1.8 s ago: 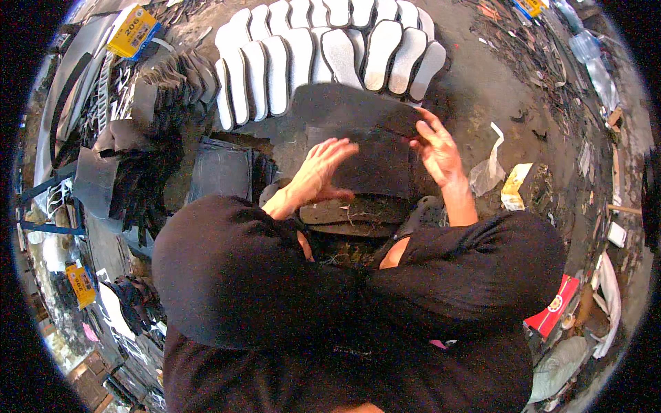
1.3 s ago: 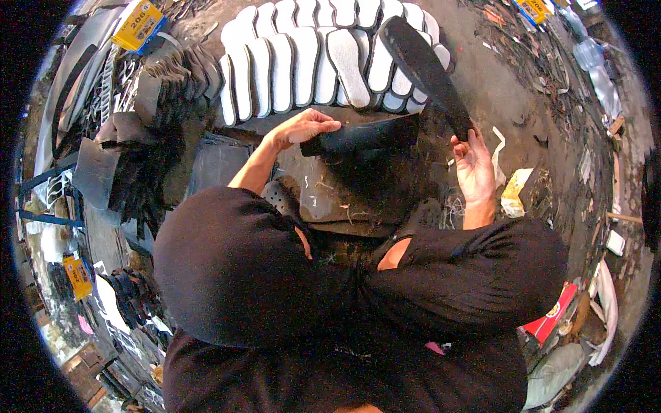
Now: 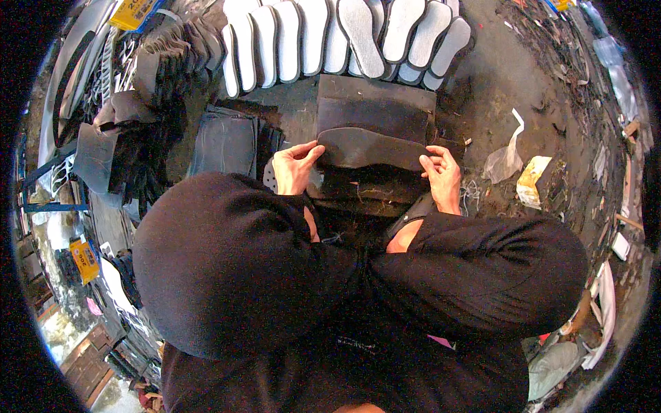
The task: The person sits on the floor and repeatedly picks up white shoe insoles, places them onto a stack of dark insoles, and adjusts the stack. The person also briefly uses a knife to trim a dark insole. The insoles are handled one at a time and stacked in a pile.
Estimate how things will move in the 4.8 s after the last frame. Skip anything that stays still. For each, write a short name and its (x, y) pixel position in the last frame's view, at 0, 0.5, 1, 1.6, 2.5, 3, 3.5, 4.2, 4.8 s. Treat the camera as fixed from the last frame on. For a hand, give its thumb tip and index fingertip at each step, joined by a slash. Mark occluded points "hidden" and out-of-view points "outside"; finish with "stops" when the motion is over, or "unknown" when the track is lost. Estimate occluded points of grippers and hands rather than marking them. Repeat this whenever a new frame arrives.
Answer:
white insole with dark back: outside outside outside outside outside outside outside (503, 129) (455, 141)
left hand: (323, 148)/(315, 143) (322, 152)/(313, 146) (323, 152)/(315, 145) (372, 164)/(370, 128) (373, 163)/(372, 129) (370, 164)/(369, 129) (373, 167)/(374, 127) (330, 126)/(336, 112) (343, 128)/(328, 101)
right hand: (422, 157)/(426, 146) (420, 159)/(426, 150) (417, 161)/(425, 154) (386, 135)/(392, 108) outside outside outside (484, 130)/(496, 108) (444, 153)/(447, 138)

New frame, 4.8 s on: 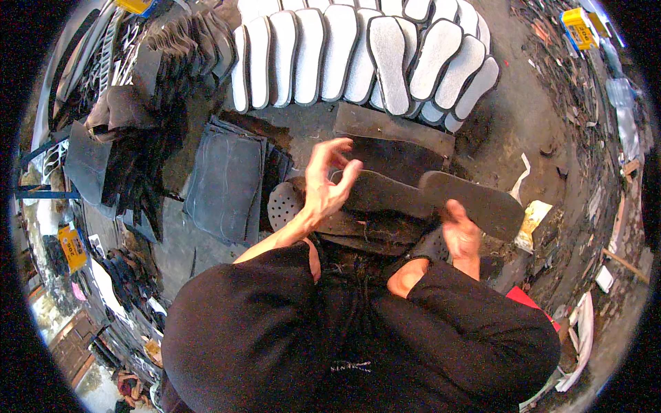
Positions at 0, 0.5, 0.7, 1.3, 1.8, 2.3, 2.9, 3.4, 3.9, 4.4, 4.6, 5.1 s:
white insole with dark back: (471, 204) (389, 163) (392, 162) (390, 159) (392, 157) hidden hidden hidden hidden hidden hidden hidden
dark rectangular rubber sheet: (393, 169) (393, 169) (393, 169) (393, 169) (392, 174) (399, 191) (337, 164) (142, 78) stops
dark rectangular rubber sheet: (225, 184) (225, 184) (225, 184) (225, 184) (225, 184) (225, 184) (225, 184) (225, 184) (232, 187) (277, 209) (439, 205) (408, 222)
left hand: (358, 167)/(346, 135) (335, 154)/(327, 144) (339, 153)/(331, 146) (337, 152)/(328, 145) (342, 149)/(329, 151) (351, 205)/(363, 186) (286, 185)/(294, 158) (174, 107)/(152, 94) (231, 163)/(209, 156) (285, 197)/(289, 174) (352, 200)/(376, 179) (358, 166)/(352, 177)
right hand: (453, 202)/(458, 186) (438, 182)/(444, 170) (439, 180)/(446, 170) (433, 180)/(440, 170) (431, 177)/(445, 171) (487, 173)/(462, 176) (479, 152)/(449, 148) (463, 172)/(443, 170) (453, 183)/(435, 182) (431, 206)/(416, 201) (421, 201)/(396, 203) (438, 199)/(431, 189)

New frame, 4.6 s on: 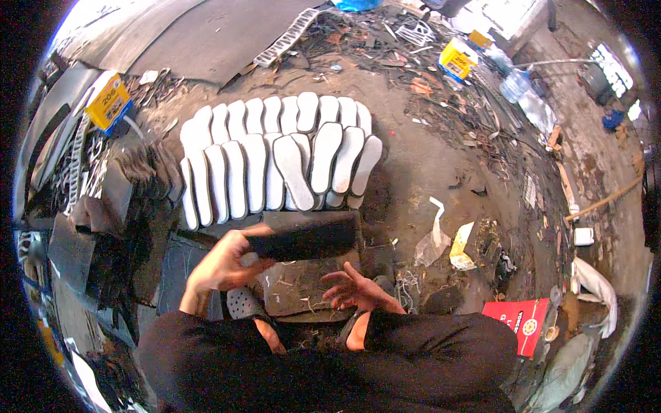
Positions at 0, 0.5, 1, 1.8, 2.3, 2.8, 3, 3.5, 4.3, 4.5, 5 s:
white insole with dark back: (293, 171) (293, 171) (293, 171) (298, 166) (325, 271) (338, 297) (323, 301) (315, 260) (310, 249) (311, 249) (317, 244)
dark rectangular rubber sheet: (302, 239) (310, 270) (310, 264) (299, 254) (299, 254) (309, 274) (309, 280) (314, 270) stops
left hand: (272, 268)/(284, 250) (276, 250)/(278, 263) (269, 236)/(277, 229) (262, 276)/(257, 265) (289, 276)/(291, 267) (270, 275)/(278, 267) (268, 284)/(275, 270) (273, 265)/(266, 257) (270, 260)/(263, 254) (269, 259)/(264, 255) (274, 264)/(285, 247)
right hand: (341, 268)/(326, 279) (355, 262)/(350, 258) (356, 263)/(359, 256) (301, 170)/(308, 152) (358, 263)/(351, 255) (375, 279)/(374, 262) (368, 283)/(367, 264) (356, 255)/(362, 243) (352, 249)/(356, 237) (351, 250)/(356, 239) (335, 236)/(348, 210)

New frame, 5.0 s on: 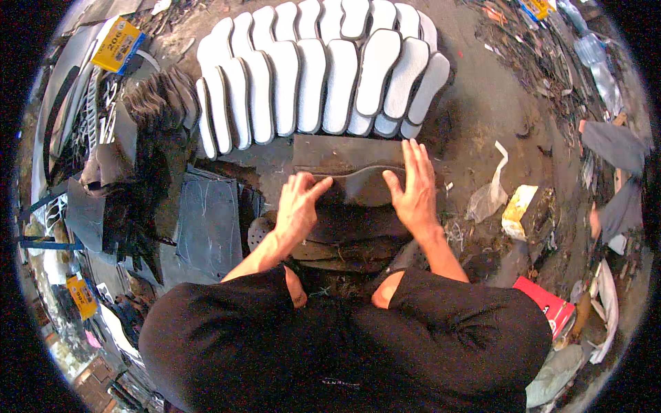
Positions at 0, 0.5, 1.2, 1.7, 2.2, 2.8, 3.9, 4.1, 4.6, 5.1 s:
white insole with dark back: (354, 18) (354, 18) outside (473, 75) (464, 142) (400, 152) (351, 213) (352, 213) (356, 217) (352, 213)
left hand: (310, 197)/(325, 178) (319, 200)/(334, 179) (327, 203)/(339, 181) (327, 197)/(333, 172) (325, 208)/(323, 206) (328, 198)/(335, 183) (304, 210)/(297, 204) (306, 209)/(299, 205) (337, 223)/(342, 188) (317, 220)/(296, 189)
right hand: (388, 172)/(408, 142) (352, 80)/(368, 49) outside (519, 132)/(522, 115) (503, 202)/(500, 187) (461, 194)/(459, 170) (403, 216)/(405, 205) (401, 217)/(405, 205) (393, 210)/(396, 208) (413, 218)/(408, 211)

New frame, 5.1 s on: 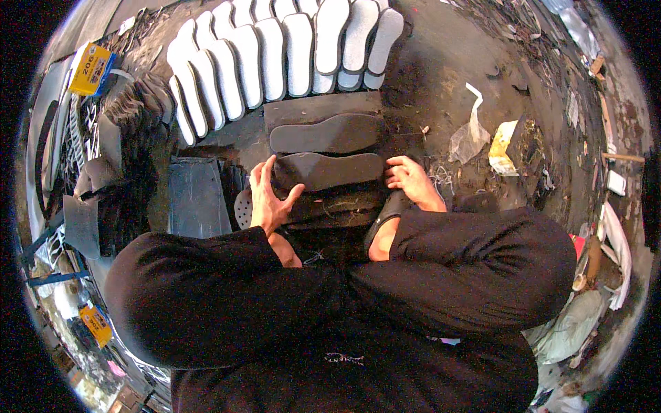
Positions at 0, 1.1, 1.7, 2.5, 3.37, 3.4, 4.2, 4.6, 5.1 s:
dark rectangular rubber sheet: (329, 154) (338, 150) (334, 171) (330, 183) (329, 199) (329, 200) (337, 144) (111, 121) (107, 147)
left hand: (297, 184)/(271, 156) (322, 146)/(317, 92) (338, 117)/(342, 96) (331, 116)/(332, 115) (324, 121)/(327, 142) (323, 121)/(329, 140) (282, 161)/(285, 158) (100, 159)/(110, 154) (210, 207)/(187, 210)
right hand: (393, 168)/(387, 162) (351, 111)/(360, 78) (343, 115)/(351, 99) (338, 127)/(341, 116) (342, 129)/(340, 141) (343, 128)/(340, 141) (378, 98)/(371, 95) (389, 94)/(379, 91) (394, 113)/(387, 111)

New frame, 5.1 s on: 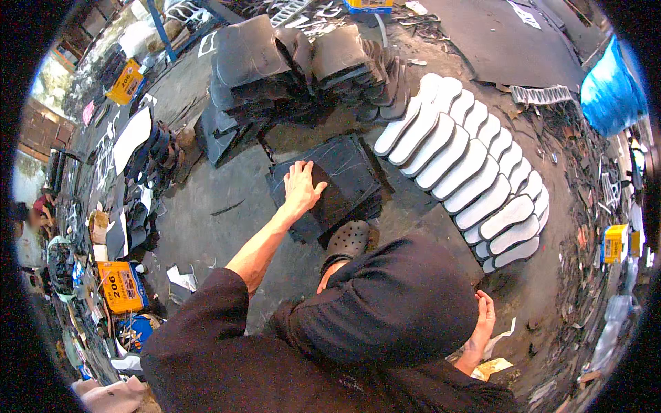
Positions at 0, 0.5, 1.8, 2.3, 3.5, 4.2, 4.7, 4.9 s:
white insole with dark back: (506, 217) (506, 217) (506, 217) (500, 219) (449, 323) (442, 330) (439, 272) (441, 268)
dark rectangular rubber sheet: (328, 186) (318, 180) (429, 280) (434, 273) (425, 278) (427, 278) (419, 287) (419, 287)
left hand: (325, 187)/(310, 163) (333, 187)/(330, 182) (418, 240)/(422, 223) (406, 257)/(422, 230) (410, 230)/(425, 226) (414, 232)/(427, 218) (409, 244)/(405, 235) (409, 241)/(406, 234)
right hand: (484, 298)/(481, 291) (469, 293)/(465, 287) (476, 288)/(483, 289) (511, 191)/(532, 210) (468, 341)/(477, 326) (467, 340)/(474, 327) (460, 295)/(471, 292) (462, 294)/(472, 289)

